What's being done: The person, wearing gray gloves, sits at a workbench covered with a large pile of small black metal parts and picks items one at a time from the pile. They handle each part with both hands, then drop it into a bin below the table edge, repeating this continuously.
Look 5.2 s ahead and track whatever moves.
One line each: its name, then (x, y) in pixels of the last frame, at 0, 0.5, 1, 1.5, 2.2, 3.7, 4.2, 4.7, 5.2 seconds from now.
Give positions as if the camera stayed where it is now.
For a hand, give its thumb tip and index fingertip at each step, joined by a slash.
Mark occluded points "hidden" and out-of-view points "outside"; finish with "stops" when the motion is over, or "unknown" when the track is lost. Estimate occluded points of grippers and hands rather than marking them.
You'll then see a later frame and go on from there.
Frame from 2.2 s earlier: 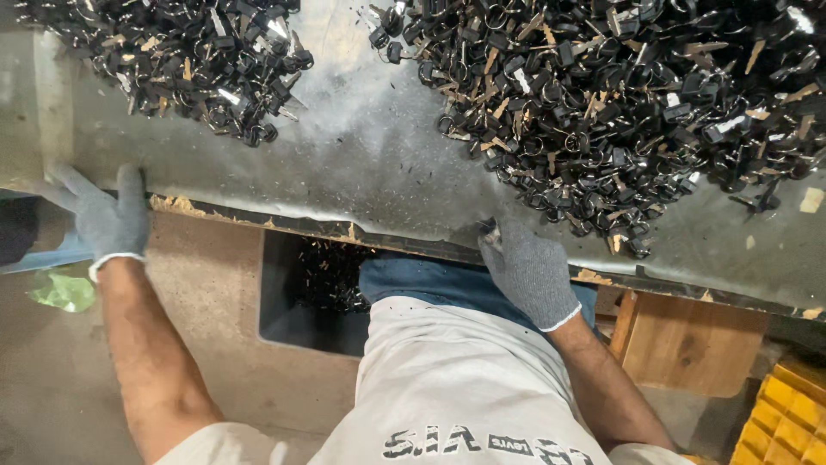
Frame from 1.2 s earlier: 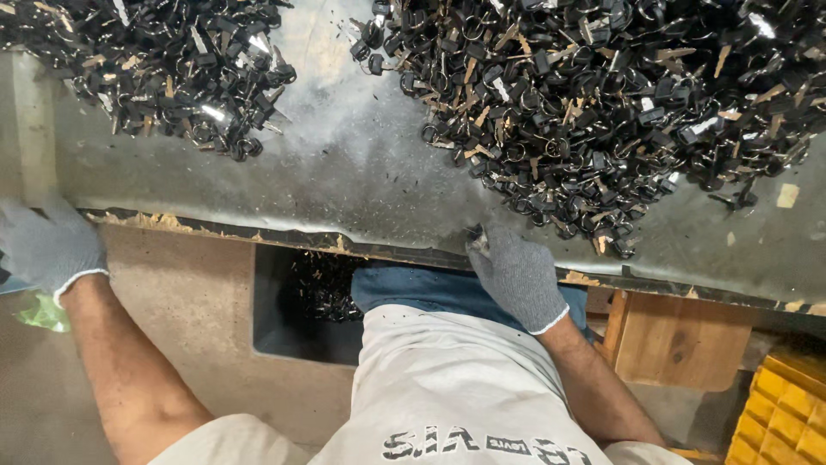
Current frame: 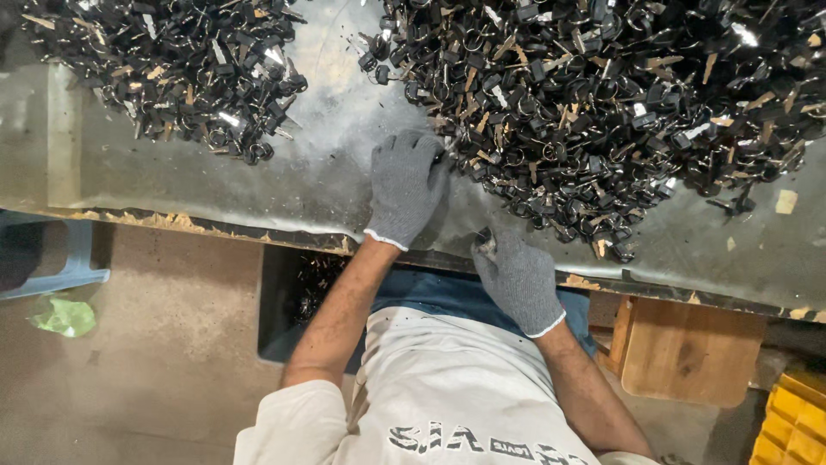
small metal trimming tool: (485, 240) (481, 240) (482, 242) (481, 234) (474, 239) (462, 234) (473, 224) (461, 234) (468, 233)
black-headed keys on a ring: (440, 155) (430, 174) (430, 174) (455, 188) (459, 210) (460, 213) (463, 210) (460, 217) (463, 220)
left hand: (446, 165)/(438, 147) (98, 127)/(46, 131) (80, 140)/outside (455, 199)/(452, 183) (450, 234)/(438, 199) (440, 241)/(449, 215) (445, 235)/(442, 217) (438, 239)/(449, 216) (446, 235)/(450, 215)
right hand: (476, 251)/(488, 214) (473, 250)/(487, 218) (472, 250)/(487, 224) (474, 249)/(491, 205) (469, 253)/(478, 204) (467, 247)/(476, 240) (465, 234)/(484, 191) (465, 249)/(475, 237) (471, 242)/(485, 238)

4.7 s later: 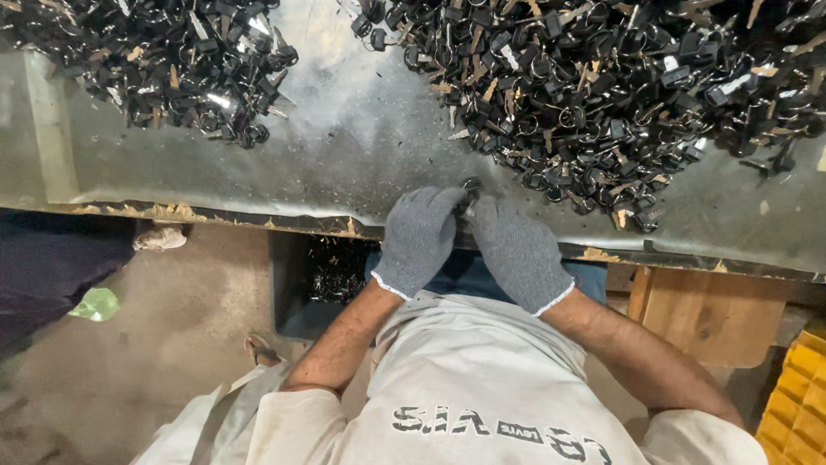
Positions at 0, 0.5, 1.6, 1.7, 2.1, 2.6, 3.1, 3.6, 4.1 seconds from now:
left hand: (447, 215)/(458, 190) (455, 211)/(458, 189) (457, 206)/(458, 185) (457, 208)/(463, 189) (457, 210)/(461, 194) (455, 212)/(461, 197) (455, 213)/(462, 182) (461, 218)/(452, 217) (446, 204)/(440, 201)
right hand: (476, 224)/(486, 210) (481, 215)/(497, 210) (480, 218)/(498, 164) (472, 215)/(484, 167) (479, 216)/(492, 214) (488, 208)/(494, 201) (465, 223)/(479, 213) (482, 229)/(494, 213) (480, 223)/(494, 195)

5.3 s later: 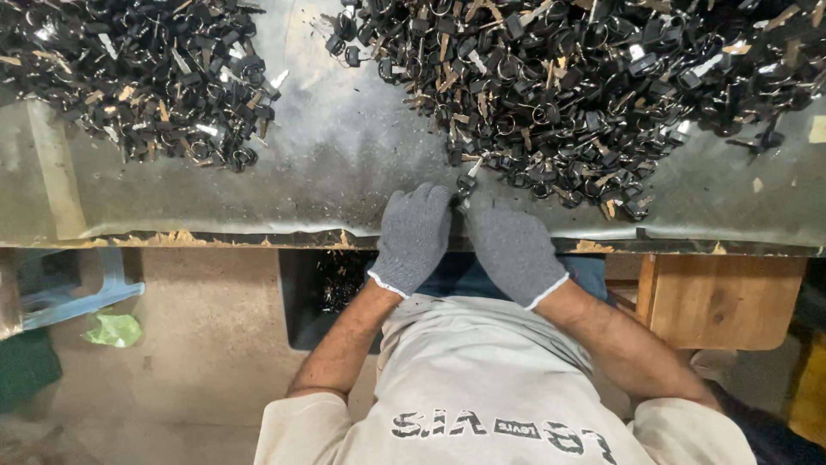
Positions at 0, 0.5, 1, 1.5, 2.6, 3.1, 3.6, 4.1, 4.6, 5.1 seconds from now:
small metal trimming tool: (466, 204) (465, 200) (467, 203) (480, 192) (473, 211) (489, 224) (471, 209) (464, 214) stops
black-headed keys on a ring: (466, 185) (467, 190) (463, 182) (466, 186) (466, 206) hidden hidden hidden hidden hidden
left hand: (448, 211)/(446, 200) (444, 218)/(451, 203) (441, 214)/(448, 190) (446, 215)/(443, 191) (453, 222)/(447, 222) (469, 189)/(475, 161) (452, 216)/(449, 204) (447, 218)/(449, 205) (447, 217)/(447, 207) (445, 218)/(452, 195)
right hand: (474, 217)/(482, 197) (477, 210)/(481, 199) (473, 227)/(487, 213) (474, 206)/(484, 171) (488, 223)/(489, 205) (490, 239)/(496, 181) (469, 228)/(481, 173) (480, 221)/(486, 215) (476, 215)/(490, 199) (470, 218)/(490, 221)

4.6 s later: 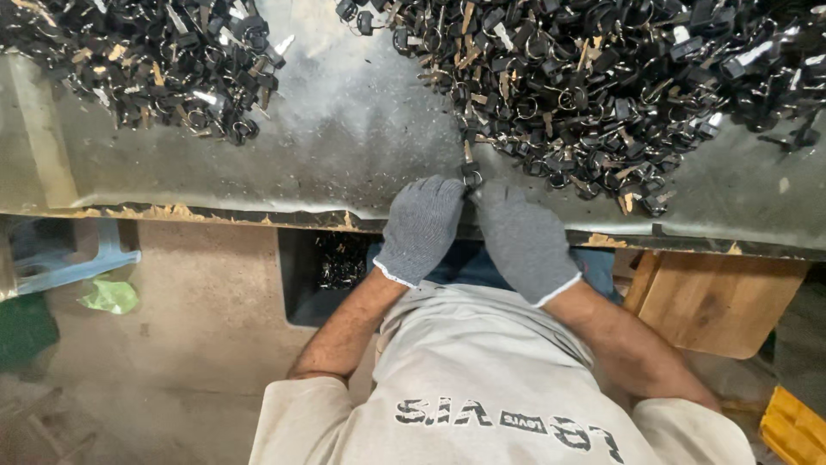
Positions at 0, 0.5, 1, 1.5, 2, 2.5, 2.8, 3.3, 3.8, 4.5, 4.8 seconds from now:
small metal trimming tool: (476, 195) (474, 198) (482, 185) (473, 200) (479, 192) (485, 197) (492, 189) (478, 186) (478, 185) (481, 198) (463, 228)
black-headed keys on a ring: hidden hidden hidden hidden hidden (460, 129) (482, 176) (478, 165) (478, 167) (480, 170) hidden
left hand: (457, 201)/(457, 190) (454, 202)/(464, 178) (458, 198)/(456, 182) (453, 210)/(466, 182) (460, 202)/(467, 186) (469, 134)/(462, 120) (472, 190)/(474, 168) (460, 198)/(461, 183) (461, 196)/(460, 185) (464, 208)/(453, 208) (480, 187)/(501, 164)
right hand: (486, 200)/(502, 184) (480, 203)/(501, 207) (479, 200)/(498, 155) (485, 211)/(496, 201) (485, 198)/(501, 166) (489, 211)/(499, 186) (494, 211)/(509, 177) (497, 192)/(497, 171) (481, 201)/(494, 191) (476, 219)/(482, 195) (463, 247)/(477, 229)

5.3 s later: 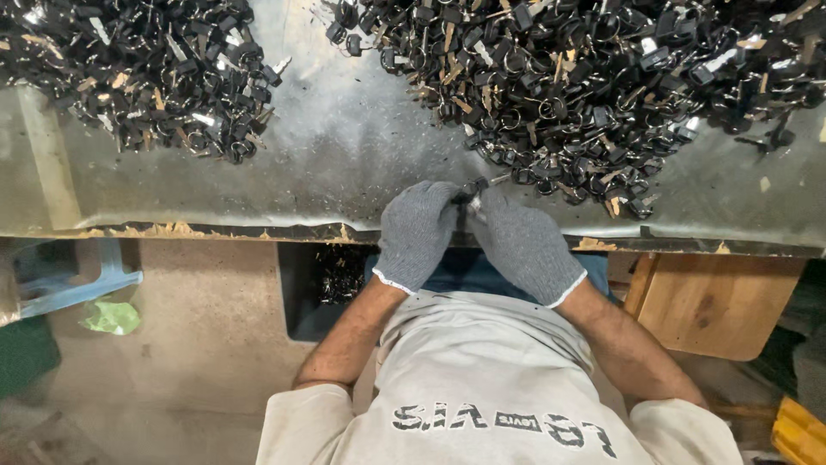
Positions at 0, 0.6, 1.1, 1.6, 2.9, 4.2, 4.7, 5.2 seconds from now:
small metal trimming tool: (475, 204) (482, 204) (478, 187) (476, 186) (477, 200) (475, 198) (472, 201) (482, 205)
black-headed keys on a ring: hidden hidden hidden hidden hidden (472, 176) (460, 179) (471, 195)
left hand: (454, 208)/(454, 191) (452, 204)/(452, 192) (448, 206)/(440, 168) (447, 206)/(440, 166) (476, 152)/(475, 126) (457, 205)/(460, 192) (456, 207)/(468, 181) (455, 208)/(445, 206)
right hand: (474, 222)/(488, 193) (488, 216)/(499, 201) (477, 206)/(481, 167) (465, 206)/(476, 189) (477, 219)/(495, 177) (494, 199)/(504, 184) (480, 215)/(485, 191) (485, 220)/(503, 203)

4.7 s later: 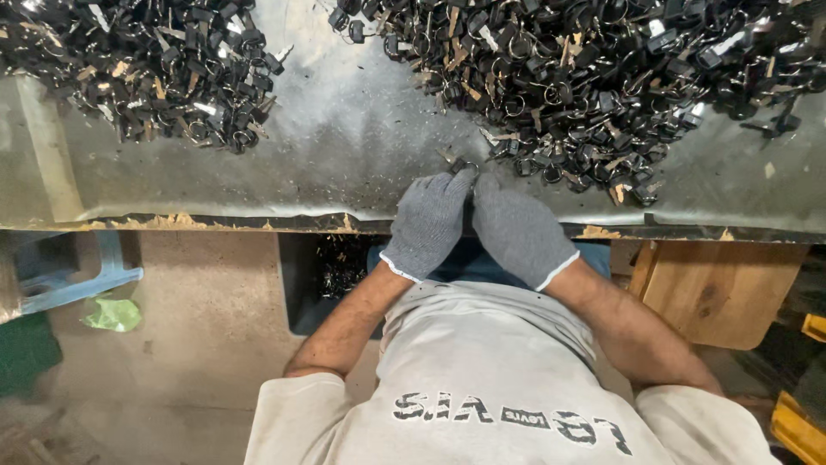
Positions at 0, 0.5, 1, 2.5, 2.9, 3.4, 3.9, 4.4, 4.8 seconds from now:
small metal trimming tool: (475, 191) (484, 195) (482, 218) (489, 181) (480, 181) (480, 200) (495, 190) (496, 198) (481, 187)
black-headed keys on a ring: (462, 169) (474, 185) (482, 181) hidden hidden hidden hidden hidden hidden
black-headed keys on a ring: hidden hidden hidden (478, 170) (476, 164) (484, 178) (380, 136) hidden hidden
black-headed keys on a ring: hidden hidden hidden hidden hidden (483, 139) (483, 139) (495, 183) (480, 168)
left hand: (458, 197)/(471, 170) (458, 198)/(447, 196) (457, 197)/(474, 175) (459, 199)/(460, 167) (457, 198)/(462, 163) (466, 212)/(457, 209) (395, 150)/(390, 150) (485, 196)/(489, 178) (461, 192)/(462, 175)
right hand: (483, 205)/(488, 181) (487, 210)/(506, 193) (483, 233)/(495, 214) (490, 205)/(501, 194) (474, 202)/(488, 184) (499, 210)/(503, 181) (491, 201)/(502, 163) (501, 218)/(513, 202) (478, 207)/(496, 187)

